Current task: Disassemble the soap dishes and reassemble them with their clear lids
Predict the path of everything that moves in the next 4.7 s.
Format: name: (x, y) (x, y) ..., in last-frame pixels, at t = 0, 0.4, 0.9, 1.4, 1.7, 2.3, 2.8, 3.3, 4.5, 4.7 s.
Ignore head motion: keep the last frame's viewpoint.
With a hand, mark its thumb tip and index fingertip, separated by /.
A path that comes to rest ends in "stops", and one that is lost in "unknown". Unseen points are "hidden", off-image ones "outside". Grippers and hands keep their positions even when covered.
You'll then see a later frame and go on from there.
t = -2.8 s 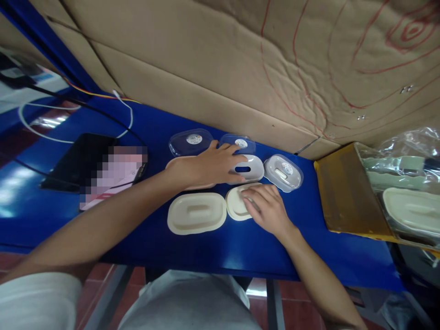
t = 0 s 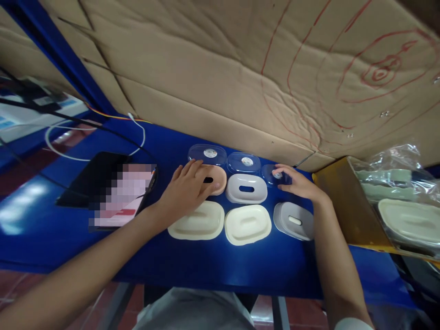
peach slotted soap dish insert: (206, 180) (206, 180) (206, 180) (206, 180) (206, 180) (206, 180) (206, 180) (206, 180) (202, 189) (197, 214)
grey slotted soap dish insert: (295, 221) (295, 221) (294, 220) (308, 216) (289, 192) stops
left hand: (214, 183)/(212, 170) (214, 182)/(212, 167) (214, 187)/(211, 170) (215, 189)/(211, 173) (216, 190)/(211, 173) (215, 190)/(212, 175) (215, 191)/(215, 175) (219, 194)/(221, 174) (206, 205)/(209, 176) (199, 230)/(202, 199)
right hand: (279, 185)/(273, 174) (279, 178)/(274, 168) (296, 239)/(292, 216) (308, 231)/(305, 213) (290, 206)/(287, 195) (297, 221)/(300, 191) (289, 209)/(297, 184) (285, 205)/(283, 188) (273, 213)/(265, 202) (270, 215)/(263, 203)

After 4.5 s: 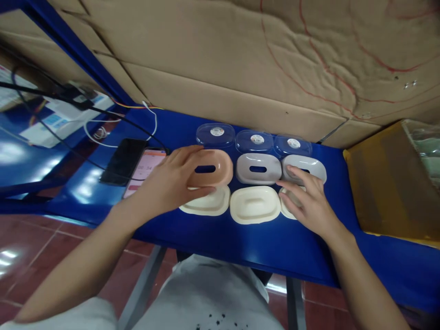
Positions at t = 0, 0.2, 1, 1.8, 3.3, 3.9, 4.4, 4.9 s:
peach slotted soap dish insert: (206, 169) (203, 192) (208, 198) (210, 178) (218, 178) (217, 173) (219, 164) (219, 164)
grey slotted soap dish insert: (258, 169) (258, 169) (258, 169) (258, 169) (258, 169) (258, 169) (263, 168) (263, 176)
large clear lid with sticker: (215, 135) (215, 135) (215, 135) (215, 135) (216, 174) (216, 171) (218, 161) (218, 161)
left hand: (210, 184)/(212, 155) (204, 207)/(206, 178) (210, 215)/(216, 191) (213, 194)/(230, 181) (224, 190)/(228, 166) (224, 184)/(226, 161) (260, 188)/(270, 166) (264, 194)/(274, 163)
right hand: (284, 195)/(275, 182) (281, 196)/(272, 184) (278, 197)/(272, 184) (279, 198)/(272, 185) (280, 200)/(272, 189) (276, 201)/(267, 190) (278, 194)/(274, 182) (280, 200)/(280, 176)

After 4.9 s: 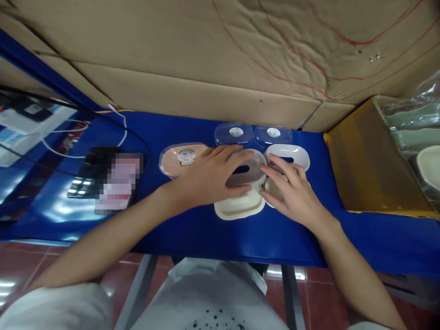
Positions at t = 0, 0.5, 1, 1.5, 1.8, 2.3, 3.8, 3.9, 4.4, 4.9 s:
grey slotted soap dish insert: (244, 170) (245, 195) (242, 185) (236, 186) (236, 186) (238, 185) (238, 160) (235, 154) stops
grey slotted soap dish insert: (287, 159) (287, 159) (287, 159) (287, 159) (287, 159) (287, 159) (288, 160) (288, 159) (288, 159) (251, 191)
clear lid with sticker: (234, 135) (234, 135) (234, 135) (237, 135) (238, 135) (238, 180) (239, 157) (236, 151) stops
cream soap dish base: (287, 191) (287, 191) (287, 191) (287, 191) (287, 191) (287, 191) (287, 191) (287, 191) (274, 191) (247, 189)
left hand: (246, 187)/(252, 155) (248, 213)/(251, 182) (238, 203)/(251, 179) (237, 156)/(244, 128) (237, 152)/(242, 124) (240, 201)/(237, 170) (236, 173)/(243, 152) (242, 174)/(251, 153) (262, 206)/(272, 186) (238, 210)/(244, 178)
right hand: (262, 191)/(258, 167) (258, 210)/(249, 189) (257, 199)/(247, 189) (255, 200)/(246, 178) (258, 195)/(253, 168) (256, 196)/(247, 174) (286, 174)/(287, 151) (289, 173)/(296, 146) (287, 172)/(295, 148) (256, 209)/(254, 174)

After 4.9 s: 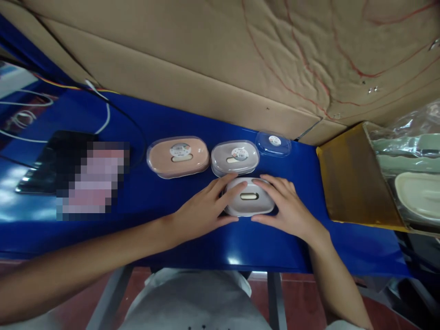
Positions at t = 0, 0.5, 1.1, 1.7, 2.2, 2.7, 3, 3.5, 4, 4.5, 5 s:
peach slotted soap dish insert: (179, 158) (179, 158) (179, 158) (179, 158) (179, 158) (179, 158) (179, 158) (179, 158) (187, 182) (188, 183) (187, 187)
grey slotted soap dish insert: (249, 197) (246, 195) (248, 198) (243, 196) (245, 198) (243, 196) (242, 196) (274, 185) (289, 179) stops
large clear lid with sticker: (179, 154) (179, 154) (179, 154) (179, 154) (179, 154) (179, 154) (179, 154) (179, 154) (183, 173) (190, 135) (188, 131)
clear lid with sticker: (274, 143) (274, 143) (272, 144) (281, 168) (247, 194) (244, 193) (244, 193) (276, 183) (291, 176) stops
cream soap dish base: (248, 196) (244, 193) (245, 195) (239, 193) hidden hidden hidden hidden hidden hidden hidden
left hand: (235, 216)/(246, 185) (231, 212)/(241, 191) (231, 216)/(238, 199) (228, 213)/(238, 187) (232, 215)/(240, 179) (233, 214)/(240, 180) (234, 214)/(240, 179) (210, 174)/(212, 151) (191, 190)/(193, 162) (199, 151)/(199, 127) (187, 210)/(196, 190)
right hand: (254, 216)/(254, 181) (250, 215)/(247, 180) (272, 171)/(278, 150) (280, 182)/(284, 163) (256, 219)/(253, 184) (249, 216)/(247, 185) (249, 216)/(246, 184) (281, 201)/(282, 175) (264, 192)/(258, 177) (248, 201)/(239, 190) (247, 205)/(237, 195)

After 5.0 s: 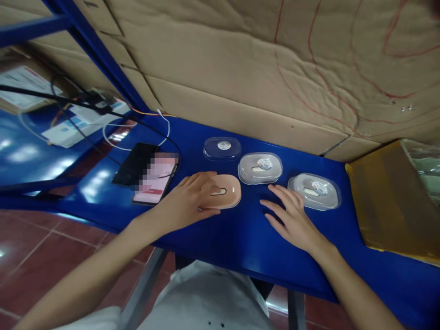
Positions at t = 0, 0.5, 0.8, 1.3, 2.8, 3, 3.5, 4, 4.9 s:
peach slotted soap dish insert: (217, 192) (217, 168) stops
grey slotted soap dish insert: (260, 169) (260, 169) (260, 169) (265, 179) (263, 180) (263, 192) (263, 199) (265, 200) (261, 176)
clear lid with sticker: (261, 166) (261, 166) (261, 166) (267, 171) (258, 152) stops
left hand: (216, 211)/(225, 194) (217, 181)/(220, 166) (219, 183)/(224, 168) (240, 195)/(246, 187) (237, 216)/(242, 212) (239, 216)/(242, 212) (242, 221)/(244, 218) (244, 229)/(243, 228) (241, 234)/(250, 229)
right hand: (270, 214)/(260, 203) (269, 214)/(259, 202) (275, 197)/(266, 181) (268, 186)/(260, 157) (262, 197)/(259, 183) (264, 208)/(257, 196) (267, 218)/(257, 206) (269, 216)/(262, 208) (308, 207)/(313, 177)

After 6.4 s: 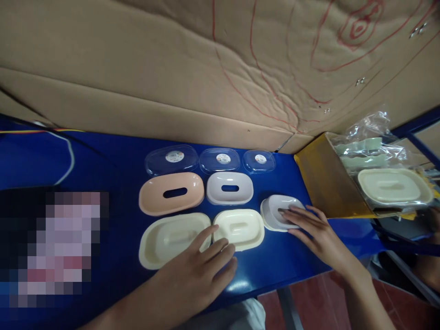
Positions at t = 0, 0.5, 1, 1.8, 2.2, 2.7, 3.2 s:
peach slotted soap dish insert: (172, 193) (172, 193) (172, 193) (176, 197) (177, 235) (180, 240) (183, 239)
grey slotted soap dish insert: (285, 212) (271, 182) (268, 183) (271, 187) stops
cream soap dish base: (275, 223) (283, 216) stops
left hand: (227, 271)/(234, 260) (224, 260)/(231, 252) (191, 207)/(191, 181) (190, 207)/(186, 184) (187, 253)/(191, 220) (185, 262)/(188, 228) (185, 260)/(193, 230)
right hand: (292, 231)/(283, 215) (275, 195)/(268, 189) (268, 198)/(262, 192) (223, 230)/(209, 216) (204, 256)/(190, 238) (210, 248)/(192, 246) (210, 255)/(193, 255)

